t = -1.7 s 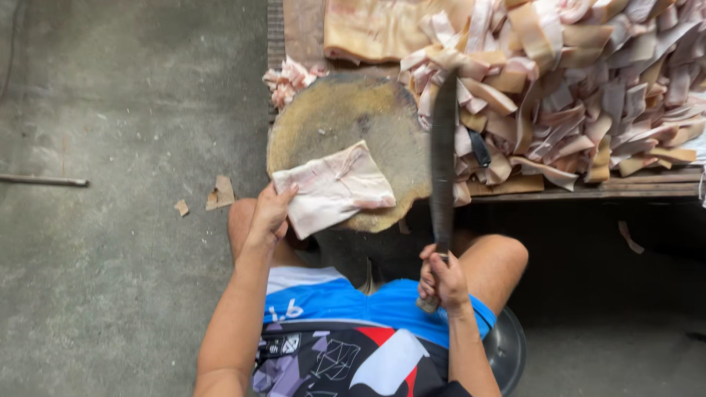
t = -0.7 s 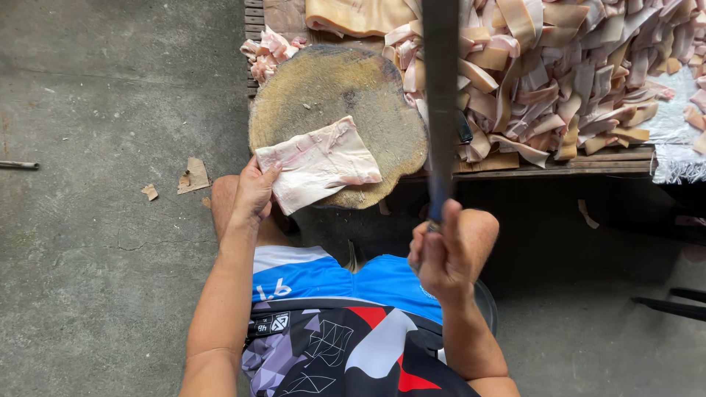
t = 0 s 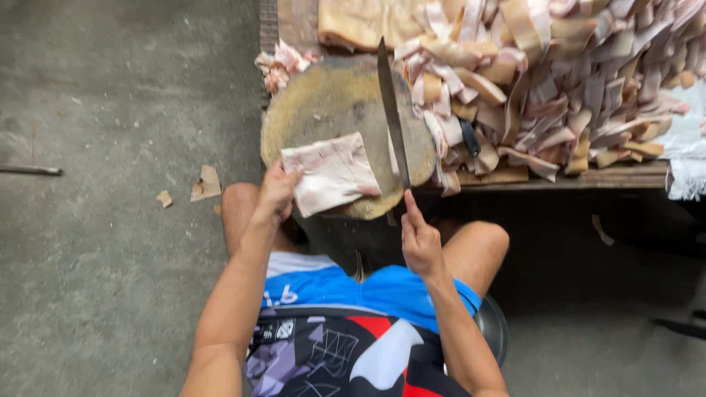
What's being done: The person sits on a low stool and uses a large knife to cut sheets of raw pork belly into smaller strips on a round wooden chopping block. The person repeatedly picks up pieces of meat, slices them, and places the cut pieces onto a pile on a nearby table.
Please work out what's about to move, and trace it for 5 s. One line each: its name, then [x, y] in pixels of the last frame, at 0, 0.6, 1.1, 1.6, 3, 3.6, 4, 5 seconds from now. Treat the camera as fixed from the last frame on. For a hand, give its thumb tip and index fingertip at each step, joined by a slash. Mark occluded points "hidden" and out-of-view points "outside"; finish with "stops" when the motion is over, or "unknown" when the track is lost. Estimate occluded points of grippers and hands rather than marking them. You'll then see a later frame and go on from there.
large knife: [397, 143] [451, 135] [372, 169] [390, 168] [346, 158] [419, 142] [355, 152] [323, 166]
small folded pork belly piece: [330, 173] [333, 166] [312, 176] [333, 164] [330, 170] [326, 168] [323, 174] [320, 175]
left hand: [304, 166]/[304, 153] [303, 169]/[304, 157] [291, 161]/[290, 146] [315, 150]/[305, 139] [302, 161]/[301, 156] [301, 155]/[298, 151] [298, 150]/[297, 148] [313, 170]/[293, 149]
right hand: [404, 219]/[410, 192] [425, 262]/[433, 234] [395, 235]/[396, 213] [400, 221]/[407, 195] [368, 238]/[371, 210] [384, 252]/[386, 226] [379, 231]/[381, 199] [355, 238]/[351, 208]

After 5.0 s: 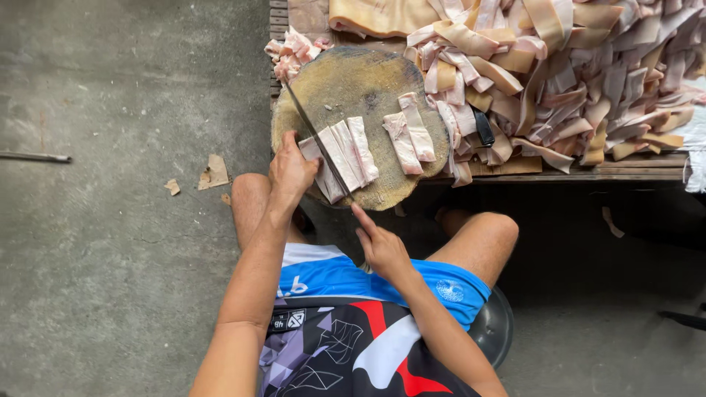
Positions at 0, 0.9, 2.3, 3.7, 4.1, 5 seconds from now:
large knife: [327, 158] [364, 197] [359, 169] [418, 185] [498, 175] [459, 165]
small folded pork belly piece: [322, 165] [321, 156] [333, 151] hidden hidden hidden
bunch of pork strips: hidden hidden [377, 141] [353, 148] [389, 138] hidden
long pork belly sheet: [381, 17] [381, 17] [381, 17] [381, 17] [381, 17] [367, 51]
left hand: [316, 160]/[295, 138] [315, 147]/[303, 127] [322, 136]/[319, 129] [347, 147]/[341, 118] [397, 119]/[395, 110] [332, 49]/[310, 41]
right hand: [358, 232]/[354, 201] [398, 275]/[396, 241] [380, 242]/[390, 206] [426, 243]/[414, 230] [476, 243]/[469, 225] [450, 229]/[441, 228]

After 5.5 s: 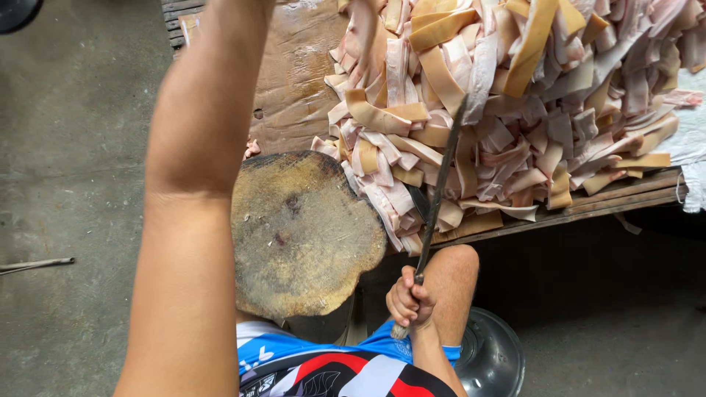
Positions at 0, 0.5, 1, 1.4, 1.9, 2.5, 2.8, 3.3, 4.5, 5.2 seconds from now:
large knife: [435, 212] [484, 239] [452, 210] [420, 194] [308, 204] [539, 178] [334, 223] [305, 211] [521, 206] [321, 196]
long pork belly sheet: [339, 81] [419, 78] [326, 177] [325, 211] [308, 202] [313, 203] [310, 206] [260, 251] [285, 224] [286, 240]
right hand: [417, 288]/[410, 285] [450, 291]/[445, 287] [428, 276]/[422, 272] [413, 277]/[404, 262] [358, 279]/[353, 253] [395, 315]/[397, 291] [377, 297]/[371, 271] [356, 290]/[352, 266] [368, 323]/[377, 310] [353, 276]/[352, 251]

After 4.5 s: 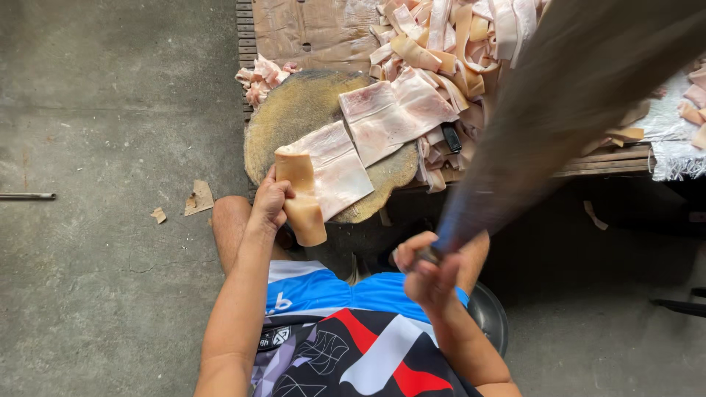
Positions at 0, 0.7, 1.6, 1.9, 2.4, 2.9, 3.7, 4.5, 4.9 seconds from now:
large knife: [529, 127] [361, 150] [344, 170] [382, 154] [348, 160] [366, 125] [368, 146] [325, 157] [421, 127]
long pork belly sheet: [322, 176] [326, 185] [324, 186] [328, 185] [313, 186] [311, 183] [307, 189] [311, 183] [313, 177]
left hand: [291, 193]/[292, 160] [300, 177]/[295, 162] [291, 182]/[290, 171] [304, 175]/[297, 162] [278, 181]/[278, 170] [276, 184]/[275, 171] [275, 178]/[274, 166] [278, 170]/[275, 160] [278, 167]/[278, 158]
right hand: [398, 245]/[412, 224] [378, 225]/[381, 199] [359, 243]/[360, 218] [390, 219]/[397, 194] [371, 242]/[375, 214] [388, 250]/[388, 224] [382, 231]/[388, 204] [356, 240]/[355, 214] [400, 261]/[412, 223]

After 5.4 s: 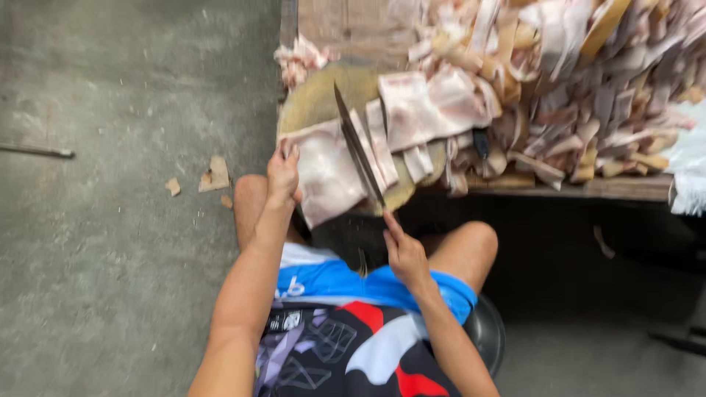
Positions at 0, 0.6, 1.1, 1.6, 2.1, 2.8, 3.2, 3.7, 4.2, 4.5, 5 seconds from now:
large knife: [362, 160] [399, 129] [364, 154] [541, 113] [392, 151] [379, 160] [371, 139] [392, 150] [344, 158] [384, 124] [373, 150]
long pork belly sheet: [328, 171] [349, 179] [337, 168] [334, 158] [332, 158] [331, 167] [331, 166] [313, 161] [328, 167] [328, 162] [325, 170]
left hand: [298, 144]/[297, 135] [352, 152]/[360, 142] [304, 176]/[284, 168] [290, 158]/[290, 151] [295, 154]/[294, 149] [299, 158]/[296, 150] [297, 164]/[295, 154] [296, 168]/[286, 160] [310, 175]/[294, 159] [308, 179]/[299, 171] [314, 177]/[308, 168]
right hand: [386, 234]/[387, 209] [412, 200]/[420, 175] [385, 223]/[389, 199] [435, 244]/[456, 228] [402, 226]/[409, 200] [396, 232]/[399, 204] [385, 239]/[389, 218] [404, 221]/[411, 196] [365, 234]/[369, 206] [400, 246]/[412, 215] [391, 220]/[399, 195]

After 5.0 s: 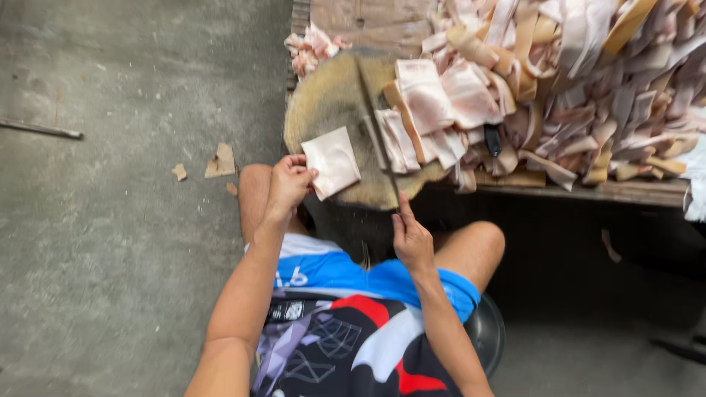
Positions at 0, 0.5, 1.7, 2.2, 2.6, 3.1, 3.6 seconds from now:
large knife: [381, 143] [360, 147] [369, 138] [527, 128] [364, 155] [501, 197] [511, 196]
long pork belly sheet: [331, 162] [352, 154] stops
rectangular pork belly slab: [447, 96] [447, 96] [447, 96] [447, 96] [447, 96] [467, 102] [490, 87]
left hand: [319, 169]/[313, 159] [334, 164]/[328, 156] [333, 165]/[331, 159] [326, 168]/[324, 169] [329, 164]/[327, 160] [417, 113]/[394, 92] [434, 75]/[434, 72]
right hand: [396, 216]/[405, 191] [378, 223]/[385, 195] [383, 224]/[391, 197] [432, 259]/[431, 244] [382, 231]/[395, 204] [489, 256]/[465, 230] [491, 237]/[479, 223]

